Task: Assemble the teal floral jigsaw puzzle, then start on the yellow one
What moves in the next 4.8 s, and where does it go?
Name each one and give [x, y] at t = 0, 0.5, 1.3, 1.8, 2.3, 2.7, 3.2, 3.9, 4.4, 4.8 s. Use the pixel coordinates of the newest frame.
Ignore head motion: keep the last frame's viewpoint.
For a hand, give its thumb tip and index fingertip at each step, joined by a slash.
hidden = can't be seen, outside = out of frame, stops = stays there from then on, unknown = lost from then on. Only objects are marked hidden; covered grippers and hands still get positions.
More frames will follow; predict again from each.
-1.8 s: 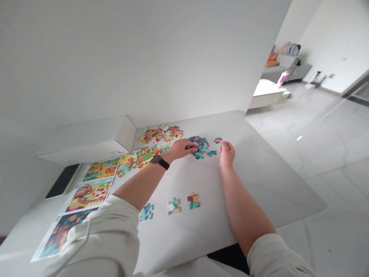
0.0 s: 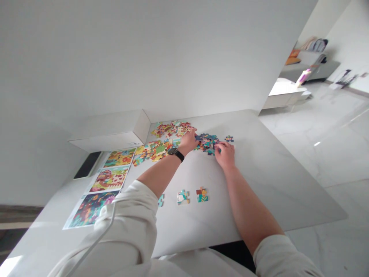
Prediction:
dark navy corner puzzle piece: hidden [191, 159] [176, 164] [171, 169] [157, 168] [158, 168] [158, 169] [159, 169] [161, 173] [160, 173]
teal and white puzzle piece: [183, 197] [183, 197] [183, 197] [183, 197] [183, 197] [183, 197] [183, 197] [183, 197] [183, 197] [187, 204]
left hand: [196, 141]/[197, 130] [185, 164]/[192, 150] [166, 170]/[166, 169] [168, 175]/[170, 173] [156, 172]/[155, 169] [161, 178]/[163, 174] [162, 197]/[165, 190] [161, 180]/[163, 175] [164, 180]/[166, 173] [185, 210]/[190, 201]
right hand: [217, 149]/[213, 147] [200, 150]/[198, 149] [178, 164]/[182, 161] [176, 168]/[179, 166] [179, 171]/[179, 168] [178, 181]/[174, 178] [185, 191]/[185, 189] [204, 185]/[202, 183] [209, 196]/[209, 195] [217, 169]/[216, 171]

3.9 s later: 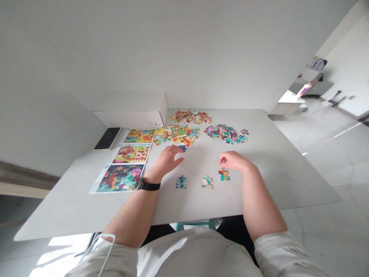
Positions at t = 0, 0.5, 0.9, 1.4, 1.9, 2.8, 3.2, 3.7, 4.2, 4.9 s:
left hand: [182, 159]/[184, 155] [184, 160]/[185, 154] [207, 186]/[210, 179] [207, 181]/[207, 175] [181, 159]/[183, 155] [178, 154]/[180, 151] stops
right hand: [221, 168]/[220, 166] [225, 177]/[226, 177] [234, 155]/[233, 157] [233, 155]/[232, 157] [233, 156]/[232, 157] [230, 138]/[227, 135] [222, 143]/[219, 137] [235, 144]/[231, 139] [240, 144]/[239, 138] [229, 144]/[230, 139]

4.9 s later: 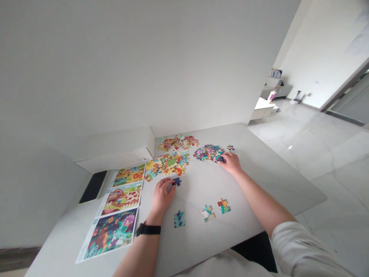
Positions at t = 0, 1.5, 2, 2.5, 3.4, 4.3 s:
right hand: [220, 162]/[220, 156] [224, 161]/[223, 159] [221, 162]/[219, 161] [217, 160]/[214, 156] [213, 158]/[212, 157] [224, 173]/[224, 170]

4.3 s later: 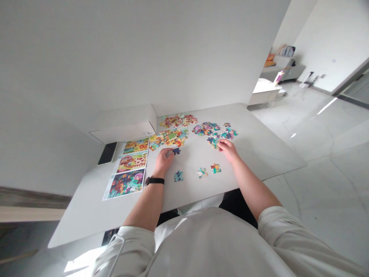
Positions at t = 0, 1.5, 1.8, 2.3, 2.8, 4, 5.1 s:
teal and white puzzle piece: [202, 172] hidden hidden hidden hidden [203, 170] [212, 171]
orange, brown and teal puzzle piece: [216, 168] [218, 167] [218, 167] [218, 166] [218, 168] [211, 167] [194, 174]
teal and yellow puzzle piece: [215, 144] [226, 164] [225, 164] [226, 164] [234, 160] stops
left hand: [172, 153]/[173, 151] [216, 171]/[216, 170] [215, 172]/[216, 170] [215, 172]/[216, 170] [215, 172]/[216, 168] [202, 176]/[202, 164] [179, 181]/[181, 170]
right hand: [217, 143]/[218, 142] [224, 164]/[225, 160] [223, 163]/[224, 160] [226, 163]/[226, 160] [231, 163]/[230, 159] [214, 170]/[210, 166] [211, 175]/[207, 173]

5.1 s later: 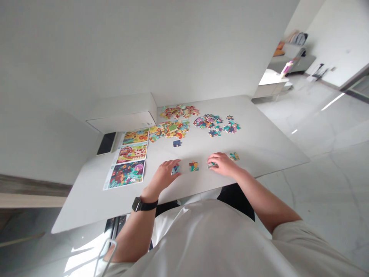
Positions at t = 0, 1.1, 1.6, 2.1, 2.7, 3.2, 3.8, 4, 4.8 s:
teal and pink puzzle piece: hidden hidden hidden hidden [216, 127] [205, 144] [202, 150] [203, 159] [205, 164]
left hand: [179, 173]/[181, 162] [166, 144]/[167, 143] [166, 145]/[161, 138] [166, 145]/[163, 139] [167, 145]/[165, 140] [174, 150]/[174, 144] [195, 170]/[195, 166] [195, 170]/[195, 166] [194, 169]/[199, 165]
right hand: [211, 168]/[207, 166] [237, 135]/[233, 142] [228, 128]/[226, 128] [218, 124]/[219, 122] [216, 126]/[219, 124] [205, 145]/[207, 143] [204, 150]/[204, 147] [202, 159]/[203, 157] [211, 162]/[207, 159]

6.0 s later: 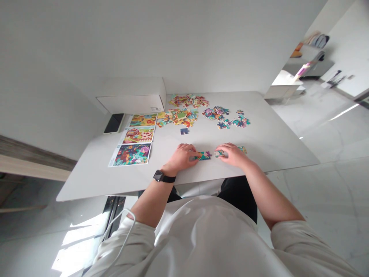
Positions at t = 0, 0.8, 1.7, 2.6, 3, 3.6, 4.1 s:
purple, white and teal puzzle piece: hidden hidden hidden [228, 123] [231, 123] [225, 136] [221, 133]
left hand: [197, 160]/[200, 157] [196, 153]/[198, 148] [185, 144]/[186, 140] [184, 144]/[186, 139] [185, 144]/[187, 139] [186, 146]/[190, 141] [194, 153]/[196, 149]
right hand: [220, 156]/[215, 152] [220, 152]/[217, 150] [237, 134]/[236, 137] [229, 124]/[229, 122] [232, 122]/[232, 118] [223, 135]/[227, 131] [220, 138]/[221, 129]

